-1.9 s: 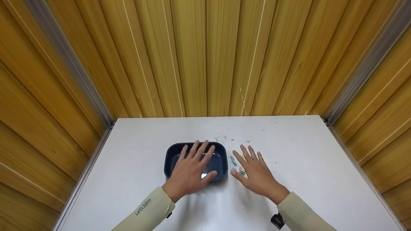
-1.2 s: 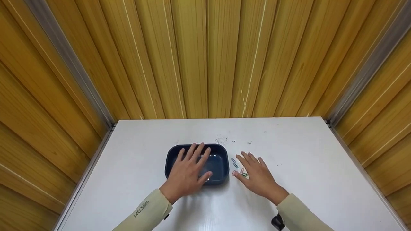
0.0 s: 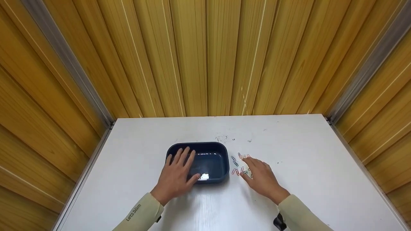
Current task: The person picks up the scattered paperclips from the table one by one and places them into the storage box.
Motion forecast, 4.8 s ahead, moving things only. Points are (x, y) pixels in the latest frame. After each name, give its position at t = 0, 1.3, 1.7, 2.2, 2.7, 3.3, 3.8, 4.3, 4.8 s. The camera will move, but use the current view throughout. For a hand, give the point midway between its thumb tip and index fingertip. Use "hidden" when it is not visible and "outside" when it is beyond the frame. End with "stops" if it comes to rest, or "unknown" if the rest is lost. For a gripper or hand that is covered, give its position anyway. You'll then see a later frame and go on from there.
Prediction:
left hand: (201, 165) (183, 165) (181, 166) (178, 167) (178, 169) stops
right hand: (245, 169) (251, 173) (254, 175) stops

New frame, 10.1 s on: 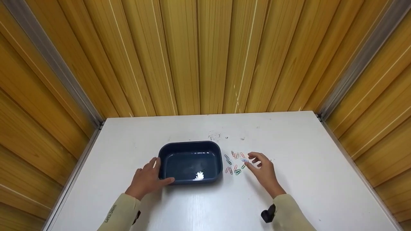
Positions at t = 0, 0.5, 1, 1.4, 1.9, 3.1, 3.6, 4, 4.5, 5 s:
right hand: (250, 160) (253, 161) (254, 162) (254, 163) (255, 164) stops

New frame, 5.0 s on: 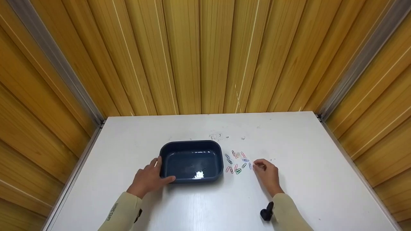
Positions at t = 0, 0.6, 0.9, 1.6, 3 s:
pale pink paperclip: (254, 164) (254, 163) (254, 163) (254, 162) (239, 158)
right hand: (257, 166) (258, 166) (259, 165) (258, 164) (243, 161)

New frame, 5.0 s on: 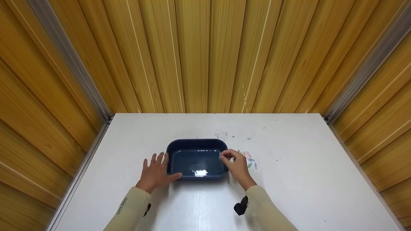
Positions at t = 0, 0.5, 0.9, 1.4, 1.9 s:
pale pink paperclip: (220, 156) (217, 156) (211, 164) stops

